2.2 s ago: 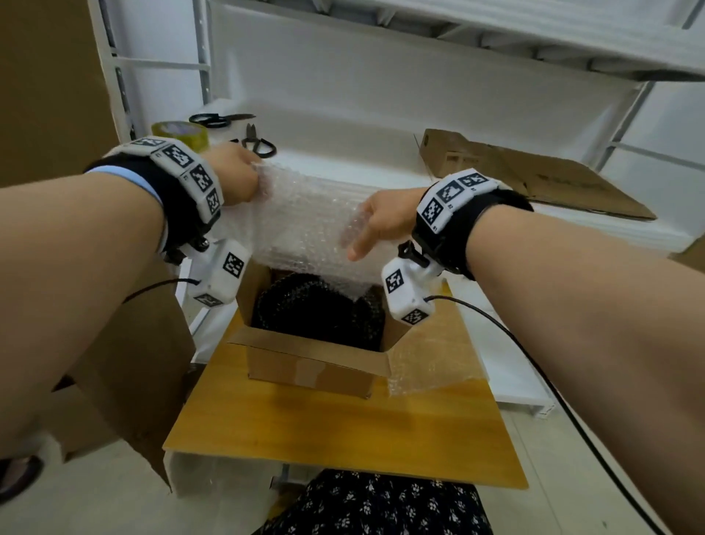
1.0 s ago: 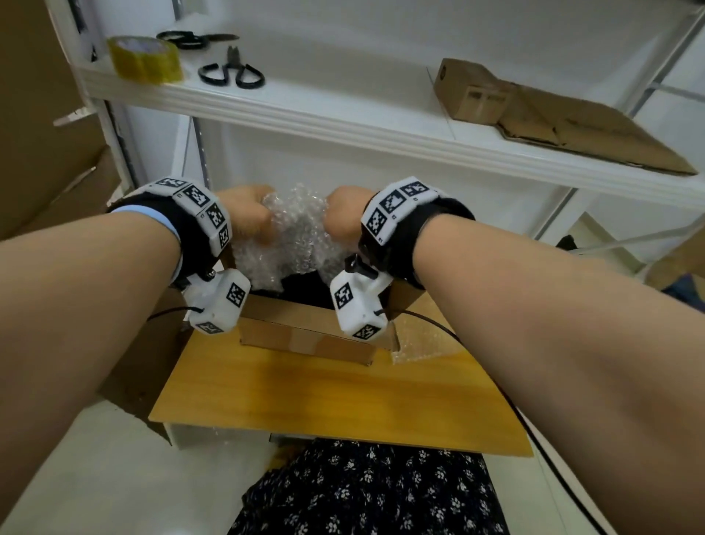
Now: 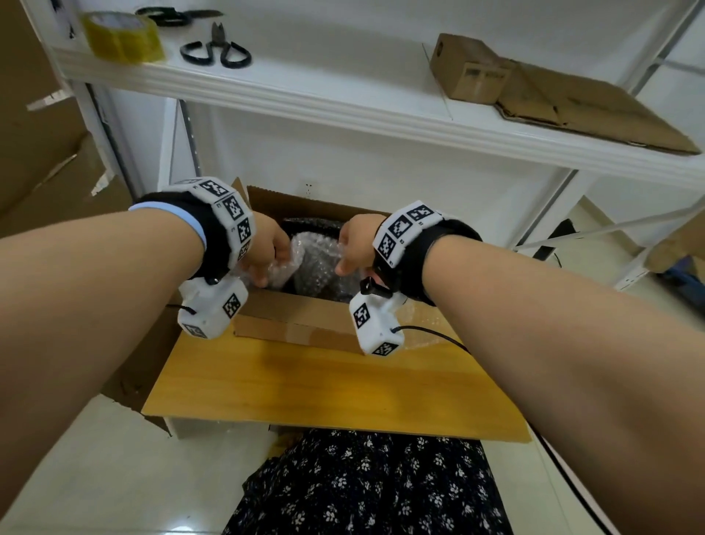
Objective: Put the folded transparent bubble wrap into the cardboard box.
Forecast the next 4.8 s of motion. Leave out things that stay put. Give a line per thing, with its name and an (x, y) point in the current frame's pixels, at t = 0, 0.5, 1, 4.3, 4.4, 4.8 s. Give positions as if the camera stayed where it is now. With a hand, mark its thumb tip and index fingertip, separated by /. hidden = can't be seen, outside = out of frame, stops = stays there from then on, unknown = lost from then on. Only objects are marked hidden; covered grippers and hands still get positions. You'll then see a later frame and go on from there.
transparent bubble wrap sheet: (313, 264) (330, 273) (326, 274) (316, 295) (315, 296) (318, 286)
left hand: (259, 281)/(283, 260) (304, 301)/(308, 262) (291, 299)/(301, 265) unknown
right hand: (331, 272)/(347, 256) (362, 261)/(353, 246) (344, 254)/(360, 260) (361, 290)/(338, 282) (358, 294)/(337, 282) (344, 256)/(341, 257)

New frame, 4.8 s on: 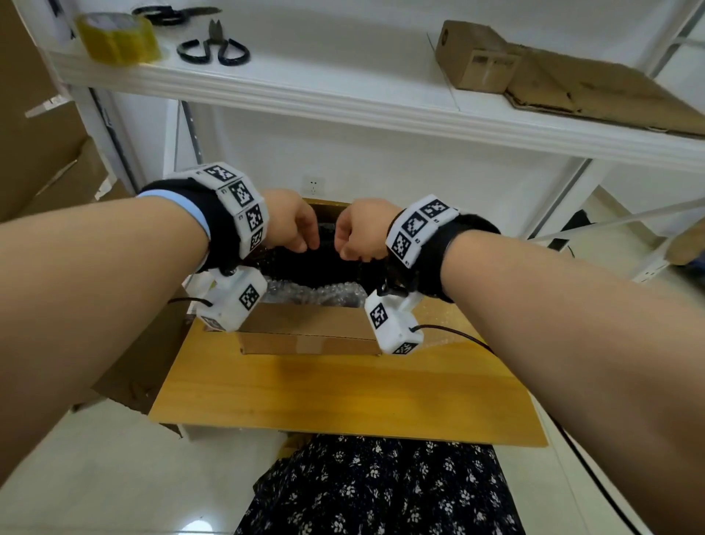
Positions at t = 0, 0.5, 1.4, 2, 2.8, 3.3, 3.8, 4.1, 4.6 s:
transparent bubble wrap sheet: hidden (449, 314) (449, 314) (449, 314) (449, 314) (449, 314) (449, 314) (462, 297) (448, 296)
left hand: (304, 247)/(316, 245) (299, 273)/(318, 241) (292, 276)/(313, 249) (317, 278)/(314, 257) (277, 297)/(309, 258) (281, 263)/(310, 256) (406, 216)/(424, 229) (388, 233)/(412, 240) (380, 248)/(405, 256)
right hand: (348, 256)/(345, 258) (367, 278)/(362, 254) (365, 268)/(360, 251) (333, 285)/(343, 252) (347, 295)/(341, 252) (376, 227)/(383, 232) (444, 287)/(448, 285) (410, 335)/(408, 328) (418, 349)/(427, 353)

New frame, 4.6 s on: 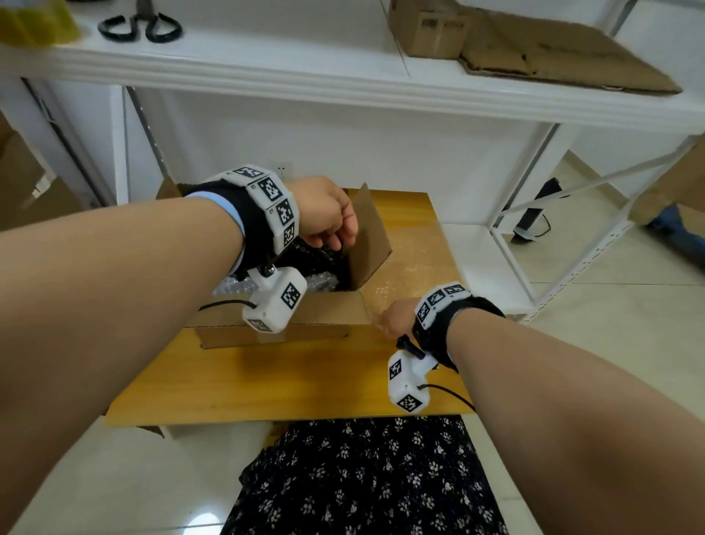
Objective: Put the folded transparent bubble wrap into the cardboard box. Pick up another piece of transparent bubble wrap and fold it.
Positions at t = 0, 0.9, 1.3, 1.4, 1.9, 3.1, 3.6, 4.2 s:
transparent bubble wrap sheet: (410, 272) (474, 165) (302, 49) (284, 55) (204, 9) (187, 133) (218, 194) (231, 229)
left hand: (327, 228)/(352, 234) (394, 84)/outside outside outside outside (232, 145)/(219, 65) (193, 176)/(200, 160) (215, 209)/(222, 197)
right hand: (389, 328)/(399, 331) outside outside outside (300, 107)/(321, 5) (274, 87)/(262, 66) (281, 193)/(292, 180) (294, 227)/(299, 223)

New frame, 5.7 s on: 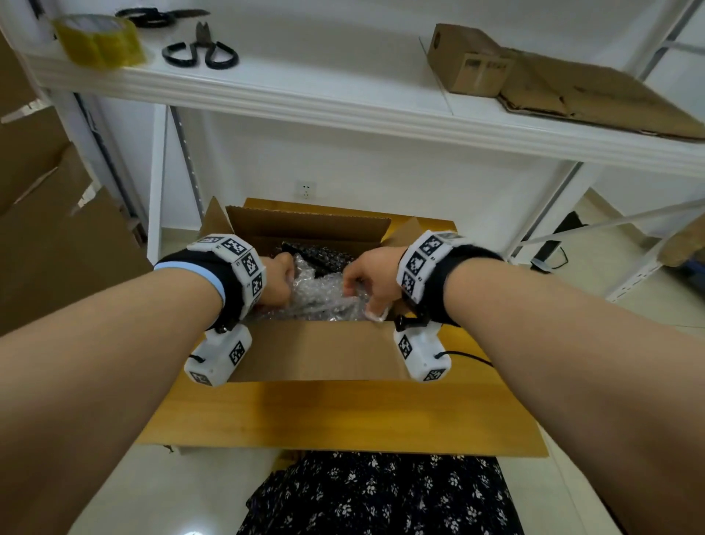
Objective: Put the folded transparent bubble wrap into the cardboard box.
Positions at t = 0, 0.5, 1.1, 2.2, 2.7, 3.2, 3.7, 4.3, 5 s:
transparent bubble wrap sheet: (319, 293) (309, 297) (313, 301) (316, 298) (325, 297) (345, 299) (350, 299) (341, 298) (360, 298)
brown cardboard box with flaps: (313, 318) (313, 318) (313, 318) (313, 318) (313, 318) (313, 318) (313, 318) (313, 318) (340, 314)
left hand: (282, 294)/(289, 277) (279, 316)/(280, 278) (297, 294)/(305, 281) (302, 281)/(304, 262) (308, 283)/(307, 264) (317, 287)/(317, 274) (328, 270)/(320, 270) (340, 273)/(348, 213) (335, 290)/(341, 211)
right hand: (368, 315)/(349, 296) (331, 300)/(323, 296) (337, 307)/(316, 292) (329, 292)/(334, 261) (340, 287)/(342, 264) (368, 280)/(361, 260) (374, 276)/(369, 274) (371, 311)/(368, 295) (422, 234)/(423, 217)

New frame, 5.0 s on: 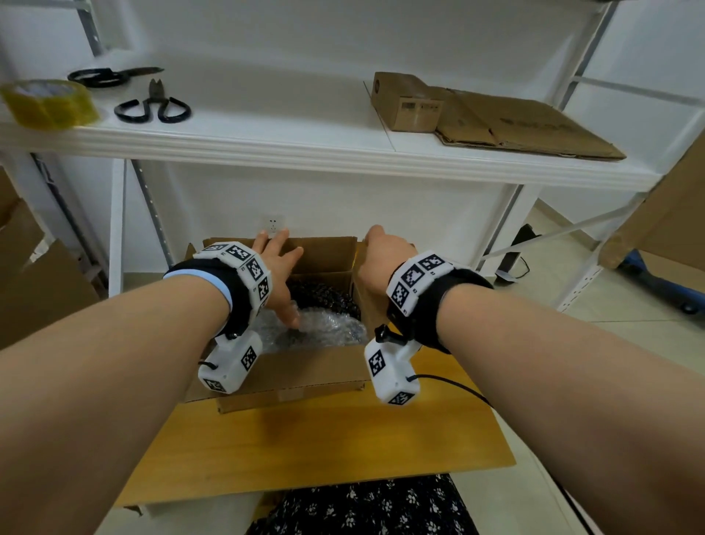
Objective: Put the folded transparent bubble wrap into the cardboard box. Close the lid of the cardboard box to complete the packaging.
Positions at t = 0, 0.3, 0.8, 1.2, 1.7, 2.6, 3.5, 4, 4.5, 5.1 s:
transparent bubble wrap sheet: (312, 330) (304, 328) (291, 331) (291, 331) (291, 331) (291, 331) (291, 331) hidden hidden hidden
brown cardboard box with flaps: (297, 346) (290, 348) (290, 353) (291, 350) (295, 352) (288, 362) (282, 373) (284, 361) (285, 351) (279, 343)
left hand: (295, 323)/(297, 246) (296, 329)/(295, 249) (291, 312)/(283, 244) (274, 301)/(260, 249) (257, 284)/(243, 270) (246, 339)/(249, 283) (270, 354)/(292, 328) (314, 311)/(300, 303) (286, 316)/(290, 294) (286, 324)/(289, 296)
right hand: (372, 262)/(372, 246) (324, 295)/(337, 264) (335, 325)/(359, 313) (322, 330)/(348, 288) (319, 352)/(337, 289) (339, 343)/(339, 309) (327, 384)/(327, 326) (309, 318)/(337, 298) (313, 317)/(339, 298) (303, 257)/(309, 220)

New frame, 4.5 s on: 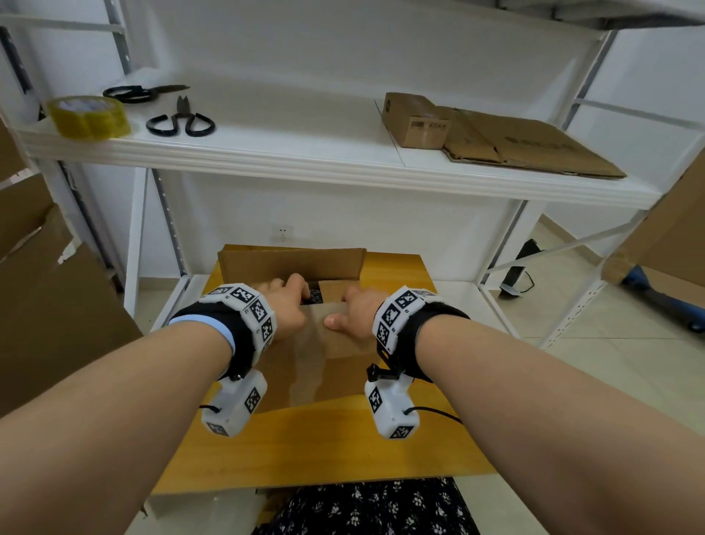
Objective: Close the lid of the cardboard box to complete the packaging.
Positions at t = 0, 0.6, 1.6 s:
left hand: (301, 317)/(305, 297) (299, 325)/(302, 299) (295, 323)/(293, 306)
right hand: (326, 319)/(350, 302) (318, 262)/(325, 227) (341, 313)/(336, 310)

